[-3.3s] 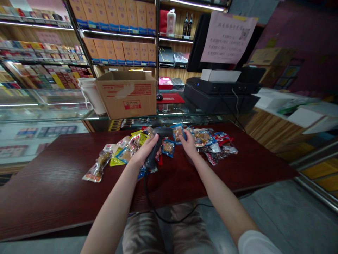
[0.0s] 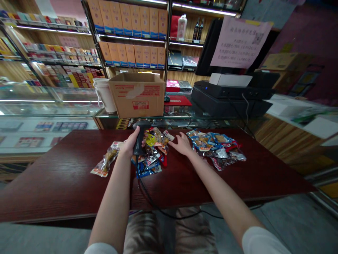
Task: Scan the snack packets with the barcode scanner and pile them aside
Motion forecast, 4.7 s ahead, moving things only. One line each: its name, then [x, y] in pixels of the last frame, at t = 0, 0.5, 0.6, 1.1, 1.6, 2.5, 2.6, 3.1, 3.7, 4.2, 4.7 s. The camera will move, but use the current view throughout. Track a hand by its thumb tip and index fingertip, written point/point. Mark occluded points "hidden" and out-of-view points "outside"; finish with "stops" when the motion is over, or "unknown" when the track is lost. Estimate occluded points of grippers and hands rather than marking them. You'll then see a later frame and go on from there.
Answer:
black barcode scanner: [139, 138] [140, 138] [140, 139] [145, 140] [159, 140] [139, 139] [139, 139] [140, 138] [150, 138] [146, 139] [151, 139]
large clear snack packet with white top: [163, 137] [166, 138] [167, 138] [181, 139] [181, 136] [224, 135] [218, 137] stops
orange-edged drumstick snack packet: [162, 146] [162, 146] [162, 146] [162, 146] [162, 146] [162, 146] [162, 146] [175, 143] [175, 133] [181, 129] [183, 130]
left hand: [140, 126]/[148, 133] [141, 127]/[149, 134] [141, 127]/[149, 135] [148, 128]/[154, 137] [162, 134]/[165, 142] [142, 126]/[147, 134] [141, 126]/[148, 134] [142, 126]/[148, 135] [152, 129]/[159, 136] [147, 127]/[156, 135] [152, 130]/[160, 138]
right hand: [171, 141]/[176, 136] [164, 140]/[175, 135] [164, 141]/[175, 135] [178, 138]/[187, 128] [175, 137]/[184, 126] [200, 138]/[203, 130] [198, 141]/[197, 137] [172, 147]/[179, 147] [173, 139]/[179, 137] [182, 131]/[174, 133] [184, 135]/[178, 136]

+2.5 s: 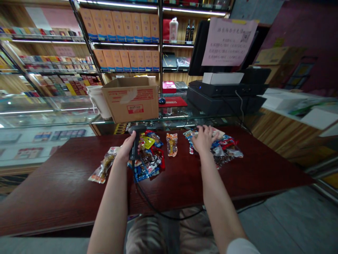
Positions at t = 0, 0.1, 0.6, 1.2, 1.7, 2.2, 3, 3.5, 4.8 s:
black barcode scanner: [135, 143] [134, 142] [136, 141] [144, 141] [141, 142] [145, 142] [149, 141] [135, 143] hidden
orange-edged drumstick snack packet: [172, 145] [172, 145] [170, 144] [167, 134] [171, 130] [175, 131] [172, 133] [192, 129] [190, 134]
wide red snack packet: [161, 159] [161, 159] [161, 159] [161, 159] [161, 159] [161, 159] [161, 159] [161, 159] [177, 143]
left hand: [136, 130]/[143, 137] [135, 130]/[143, 137] [137, 130]/[144, 138] [145, 132]/[153, 139] [141, 130]/[151, 137] [145, 133]/[154, 140] [149, 134]/[158, 138] [137, 130]/[144, 138] unknown
right hand: [196, 137]/[199, 129] [194, 140]/[194, 136] [169, 148]/[176, 148] [169, 141]/[175, 137] [177, 132]/[169, 134] [179, 135]/[173, 137] [175, 137]/[170, 139] [200, 133]/[196, 131] [179, 132]/[184, 137]

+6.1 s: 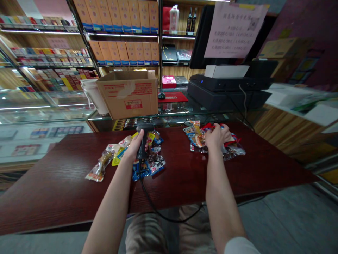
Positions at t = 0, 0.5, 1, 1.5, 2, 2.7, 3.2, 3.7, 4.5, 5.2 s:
black barcode scanner: [143, 141] [126, 137] [133, 137] [139, 139] [148, 139] [142, 142] [141, 137] [135, 141] [142, 141] [141, 142]
small blue snack packet: [157, 138] [157, 138] [159, 140] [174, 128] [168, 130] [211, 129] [192, 132] stops
clear red-trimmed packet of dark meat: hidden [153, 154] [153, 154] [153, 154] [153, 154] [153, 154] [153, 154] [162, 150] [178, 127] [171, 129]
left hand: [144, 128]/[150, 136] [121, 124]/[134, 127] [132, 126]/[142, 132] [140, 127]/[148, 135] [149, 130]/[156, 140] [144, 129]/[149, 137] [140, 126]/[149, 133] [137, 128]/[146, 136] [144, 130]/[152, 138] [144, 130]/[154, 138]
right hand: [210, 131]/[212, 125] [173, 135]/[172, 129] [164, 146]/[166, 138] [171, 135]/[173, 131] [167, 138]/[168, 133] [210, 128]/[215, 124] [177, 132]/[178, 134] [162, 148]/[165, 148] [179, 129]/[184, 125] [174, 134]/[175, 138]

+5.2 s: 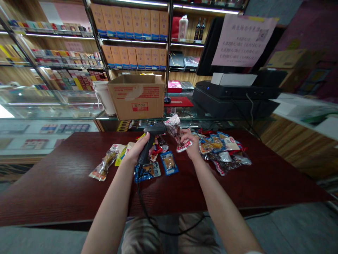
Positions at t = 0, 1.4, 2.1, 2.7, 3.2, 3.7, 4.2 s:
black barcode scanner: [146, 144] [135, 144] [136, 143] [157, 148] [153, 147] [137, 143] [135, 142]
clear red-trimmed packet of dark meat: [177, 133] [208, 140] [206, 145] hidden hidden hidden hidden
small blue snack packet: [169, 162] [169, 162] [169, 162] [181, 140] [191, 134] [202, 142] [202, 142]
left hand: [150, 133]/[159, 141] [140, 132]/[140, 139] [139, 130]/[144, 139] [160, 134]/[167, 144] [155, 133]/[161, 143] [138, 130]/[146, 139] [134, 130]/[144, 136]
right hand: [179, 139]/[180, 143] [207, 138]/[205, 135] [169, 162]/[173, 155] [178, 138]/[184, 131] [187, 136]/[194, 127] [182, 137]/[182, 134] [155, 138]/[157, 138]

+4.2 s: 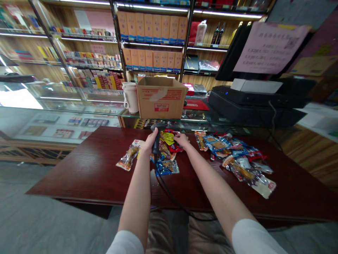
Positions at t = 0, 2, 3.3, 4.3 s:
black barcode scanner: [156, 139] [175, 145] hidden [186, 150]
yellow snack packet: [168, 137] [208, 139] [230, 146] [230, 146]
small clear packet of dark meat: [178, 143] [178, 143] [191, 140] [212, 141]
left hand: [157, 128]/[164, 134] [177, 132]/[184, 142] unknown
right hand: [172, 137]/[174, 138] [208, 143]/[210, 137] [185, 140]/[190, 137] [211, 142]/[214, 141]

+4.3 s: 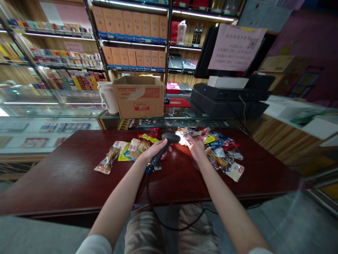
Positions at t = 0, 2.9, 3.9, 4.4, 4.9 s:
black barcode scanner: [164, 146] [157, 145] [168, 148] [169, 148] [144, 141]
small clear packet of dark meat: [189, 135] [181, 131] stops
narrow red snack packet: hidden [190, 135] [191, 136] [190, 136] [177, 139]
left hand: [169, 139]/[172, 147] [161, 133]/[166, 140] [171, 141]/[177, 148] [172, 142]/[176, 149] [147, 127]/[153, 134]
right hand: [189, 137]/[193, 135] [186, 134]/[188, 137] [185, 133]/[187, 136] [177, 139]/[175, 136] [183, 134]/[182, 133]

